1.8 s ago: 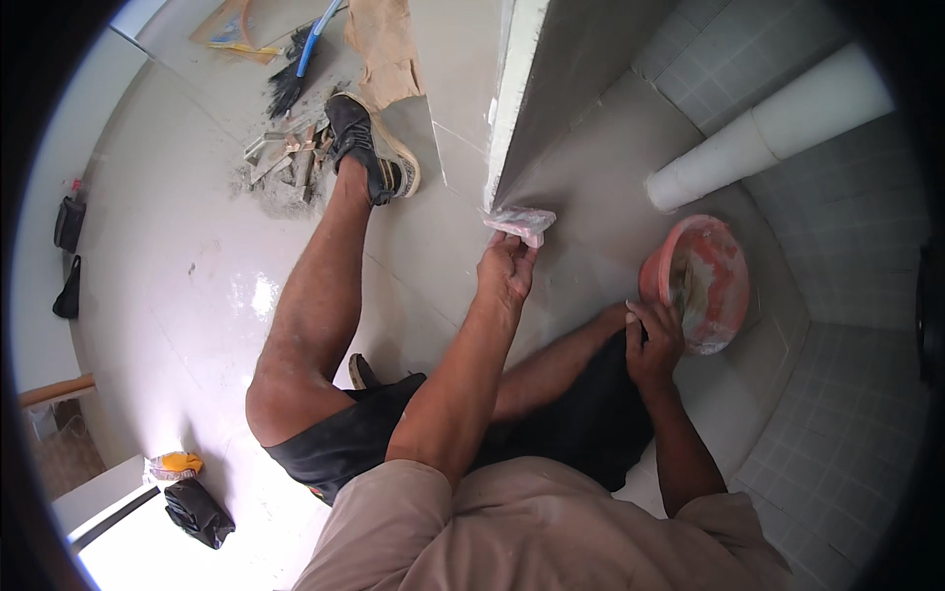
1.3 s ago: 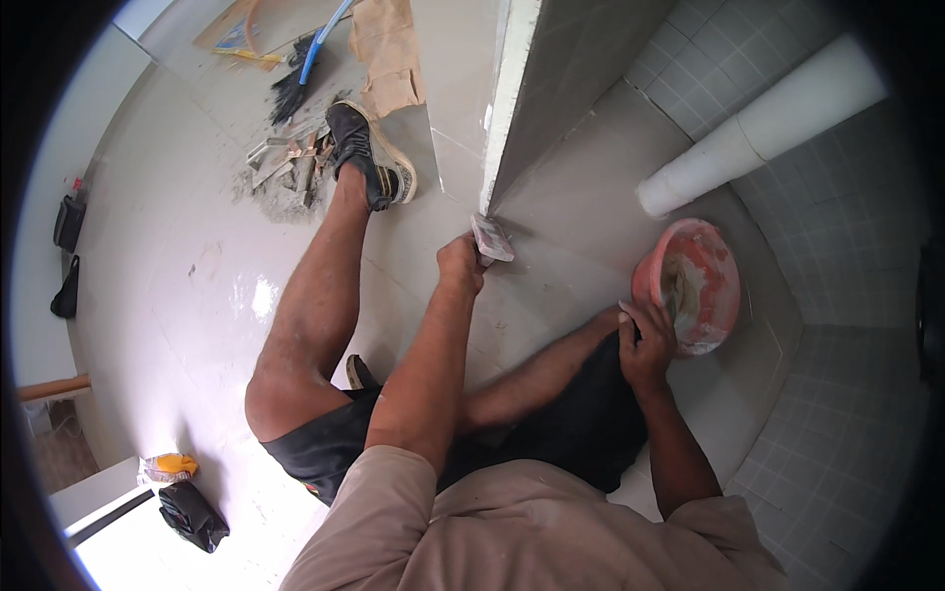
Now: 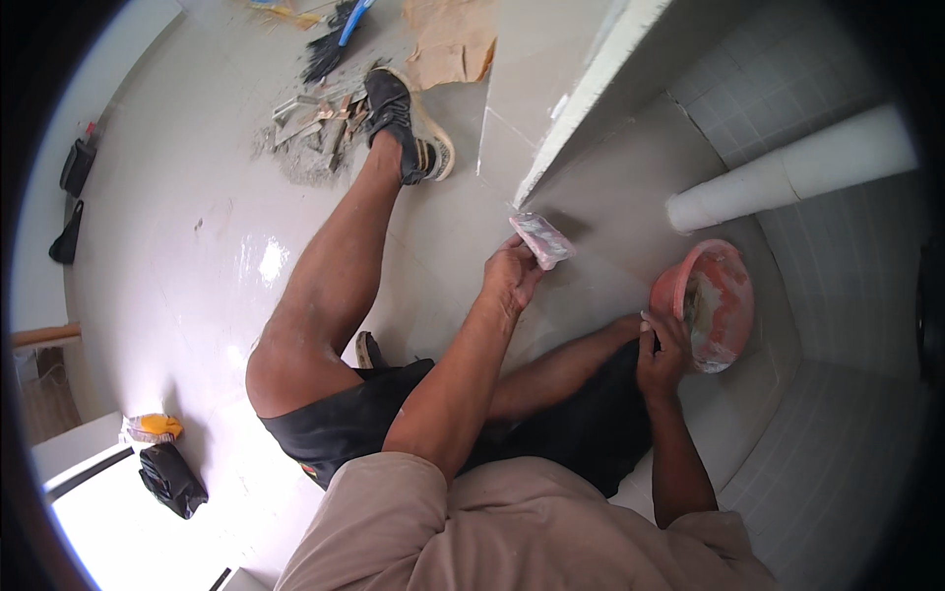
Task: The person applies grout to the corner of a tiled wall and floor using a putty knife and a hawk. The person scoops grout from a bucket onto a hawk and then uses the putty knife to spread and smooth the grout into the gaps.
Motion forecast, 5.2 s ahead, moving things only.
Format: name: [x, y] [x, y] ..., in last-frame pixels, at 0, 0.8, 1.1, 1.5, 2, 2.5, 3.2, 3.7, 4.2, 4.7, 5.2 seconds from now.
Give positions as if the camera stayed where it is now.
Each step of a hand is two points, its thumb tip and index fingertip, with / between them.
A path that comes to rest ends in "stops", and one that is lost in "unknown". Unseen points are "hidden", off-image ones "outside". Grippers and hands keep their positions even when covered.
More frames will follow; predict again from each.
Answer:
pink grout float: [540, 241] [515, 191] [538, 142] outside hidden hidden hidden hidden hidden outside hidden
left hand: [532, 245]/[533, 223] [498, 177]/[515, 174] [513, 120]/[536, 120] outside unknown

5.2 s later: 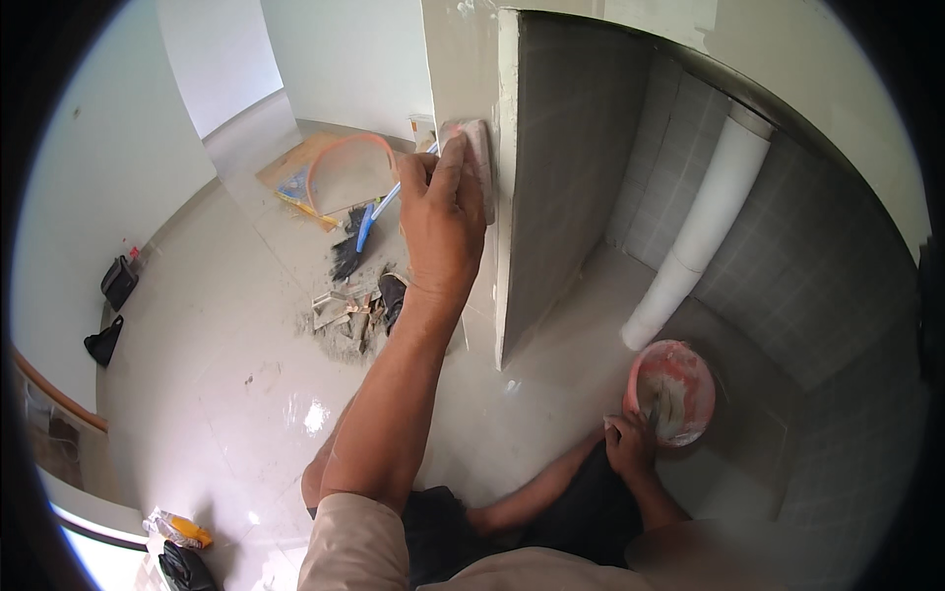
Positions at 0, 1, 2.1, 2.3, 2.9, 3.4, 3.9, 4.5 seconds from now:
pink grout float: [472, 165] [480, 75] [491, 225] [491, 136] [474, 49] [500, 71] [486, 262] [429, 406]
left hand: [465, 151]/[466, 123] [482, 83]/[478, 53] [493, 233]/[500, 199] [480, 152]/[480, 106] [477, 92]/[479, 60] [493, 53]/[489, 37] [494, 288]/[494, 264] [422, 403]/[420, 392]
right hand: [611, 425]/[610, 417] [609, 425]/[608, 418] [611, 423]/[610, 415] [611, 425]/[611, 419] [612, 424]/[610, 416] [612, 425]/[611, 416] [611, 425]/[610, 417] [684, 388]/[689, 382]

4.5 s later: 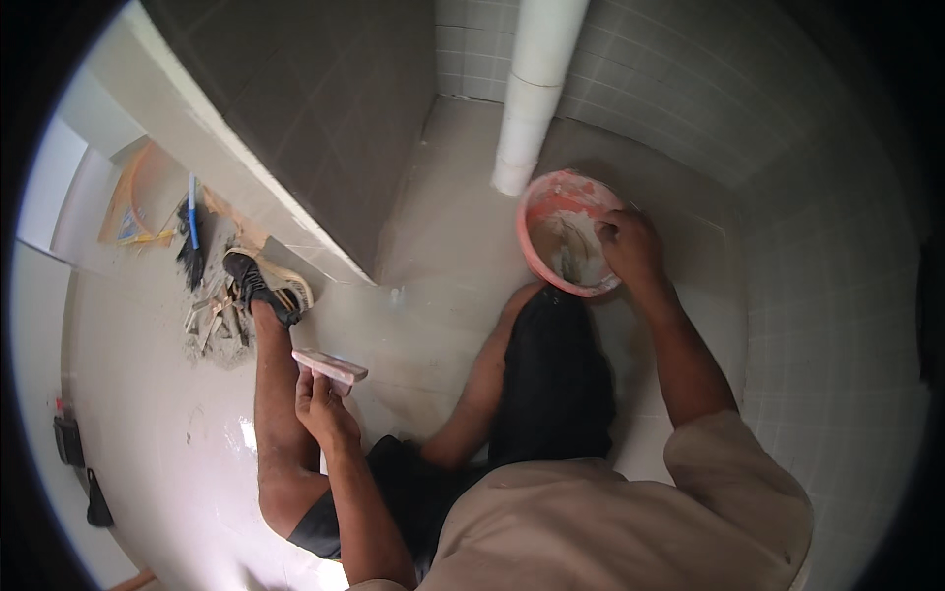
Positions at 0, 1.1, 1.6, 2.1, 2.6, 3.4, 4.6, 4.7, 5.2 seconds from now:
pink grout float: [329, 366] [547, 261] [453, 350] [409, 365] [404, 374] [396, 372] stops
metal putty knife with green handle: [570, 259] [617, 229] [410, 150] hidden [138, 35] hidden [191, 114] [160, 83] [124, 77]
left hand: [319, 369]/[314, 357] [530, 263]/[543, 246] [441, 350]/[457, 329] [395, 371]/[398, 350] [386, 375]/[389, 357] stops
right hand: [598, 231]/[602, 222] [639, 265]/[634, 242] [483, 215]/[457, 155] outside [284, 34]/outside [162, 74]/outside [253, 170]/[244, 77] [236, 160]/[224, 63] [193, 154]/[197, 47]

